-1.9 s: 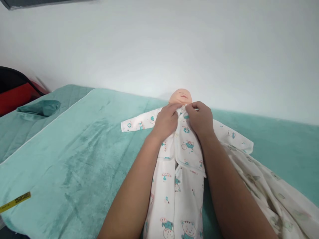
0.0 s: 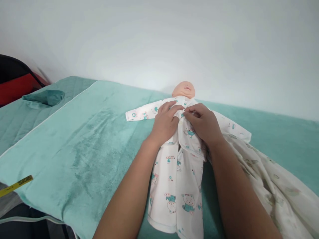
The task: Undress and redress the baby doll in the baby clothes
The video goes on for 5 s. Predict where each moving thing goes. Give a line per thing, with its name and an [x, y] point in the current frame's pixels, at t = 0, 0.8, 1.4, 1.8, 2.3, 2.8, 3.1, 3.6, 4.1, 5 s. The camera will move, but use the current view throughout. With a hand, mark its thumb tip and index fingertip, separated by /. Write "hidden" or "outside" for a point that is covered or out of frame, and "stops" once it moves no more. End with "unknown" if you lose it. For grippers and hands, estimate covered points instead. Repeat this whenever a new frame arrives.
white baby shirt with teal print: [181, 125] [182, 120] [183, 120] [183, 121] [184, 119] [183, 119] [182, 116] [180, 121] [178, 120] [181, 121]
cream baby shirt with olive print: [269, 189] [269, 189] [269, 189] [269, 189] [269, 189] [269, 189] [269, 189] [296, 203] [270, 205] [270, 205]
cream baby pants with olive print: [277, 196] [277, 196] [277, 196] [277, 196] [277, 196] [277, 196] [277, 196] [300, 208] [293, 204] [293, 204]
left hand: [173, 118]/[184, 110] [178, 124]/[183, 124] [179, 123]/[181, 124] [179, 123]/[183, 124] [175, 125]/[182, 128] [179, 123]/[177, 123] [147, 109]/[143, 112] [134, 116]/[130, 112] [138, 116]/[143, 105] [161, 108]/[161, 103]
right hand: [186, 114]/[186, 115] [182, 130]/[187, 129] [183, 128]/[184, 131] [188, 130]/[189, 132] [190, 125]/[189, 127] [193, 124]/[194, 124] [201, 123]/[201, 123] [219, 149]/[212, 133] [183, 124]/[190, 122] [179, 109]/[186, 115]

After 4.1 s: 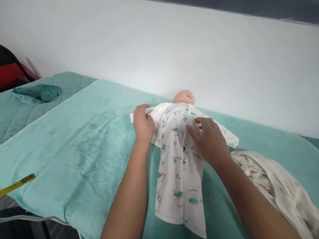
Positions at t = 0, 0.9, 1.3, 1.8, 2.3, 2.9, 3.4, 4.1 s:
white baby shirt with teal print: [182, 124] [183, 125] [184, 125] [179, 127] [181, 128] [184, 130] [185, 127] [203, 137]
left hand: [146, 118]/[151, 108] [166, 112]/[166, 108] [163, 109]/[162, 109] [157, 106]/[157, 109] [154, 107]/[155, 109] [149, 116]/[146, 103] [146, 118]/[149, 111] [207, 126]/[205, 124]
right hand: [189, 128]/[194, 126] [184, 114]/[190, 120] [227, 134]/[231, 141] [163, 111]/[161, 110] [161, 113]/[161, 110] [172, 109]/[175, 106] [197, 117]/[193, 113] [216, 129]/[215, 124]

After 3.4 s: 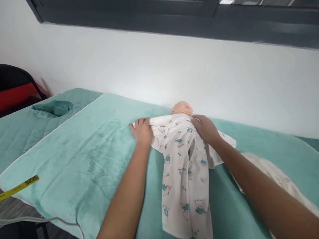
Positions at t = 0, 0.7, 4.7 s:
white baby shirt with teal print: [184, 133] [201, 141] [196, 139]
left hand: [149, 126]/[151, 119] [204, 131]/[202, 129] outside
right hand: [194, 123]/[190, 120] [213, 134]/[212, 128] [185, 133]/[190, 128]

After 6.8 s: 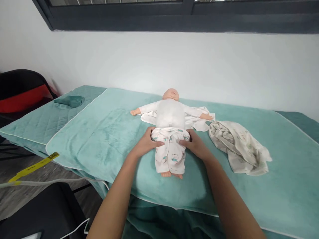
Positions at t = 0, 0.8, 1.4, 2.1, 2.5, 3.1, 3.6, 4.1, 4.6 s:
baby doll: [170, 118] [170, 118] [170, 118] [170, 118] [170, 118] [170, 118] [170, 118] [171, 115] [126, 101]
white baby pants with teal print: [170, 149] [171, 153] [172, 161] [139, 175] [127, 155] [138, 154] [146, 153] stops
left hand: [164, 143]/[158, 131] [160, 174]/[161, 144] [168, 180]/[169, 162] [113, 167]/[111, 144] [105, 190]/[96, 166] unknown
right hand: [179, 141]/[183, 137] [180, 183]/[182, 147] [183, 185]/[183, 172] [133, 226]/[145, 208] [111, 156]/[124, 153] [152, 128]/[153, 128] [170, 109]/[175, 103] [168, 94]/[170, 97] [127, 86]/[133, 83]

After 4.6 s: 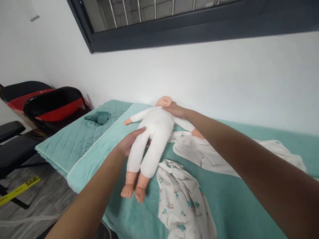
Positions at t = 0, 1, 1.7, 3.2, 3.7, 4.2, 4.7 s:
baby doll: [156, 126] [156, 136] stops
white baby shirt with teal print: [200, 150] [295, 215] outside outside stops
white baby pants with teal print: [183, 199] outside outside outside stops
cream baby shirt with olive print: [279, 154] [279, 154] [279, 154] [279, 154] outside outside outside
left hand: [147, 127]/[153, 136] [228, 210]/[241, 209] outside unknown
right hand: [160, 108]/[164, 103] [266, 207]/[256, 201] unknown

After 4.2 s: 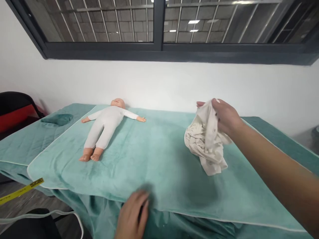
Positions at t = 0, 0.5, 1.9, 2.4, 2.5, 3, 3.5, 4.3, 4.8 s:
cream baby shirt with olive print: [207, 137] [183, 133] [161, 155] [159, 154] [159, 151] [162, 130] [167, 146] [162, 144] [162, 142]
cream baby pants with olive print: [203, 143] [190, 149] hidden [222, 150] stops
left hand: [151, 194]/[155, 182] [171, 132]/[169, 137] [144, 127]/[145, 131] [174, 125]/[176, 128] [162, 122]/[165, 120] [123, 120]/[132, 116] [131, 124]/[131, 122] [148, 136]/[149, 129] [153, 130]/[149, 126]
right hand: [210, 100]/[209, 105] [188, 92]/[183, 96] unknown

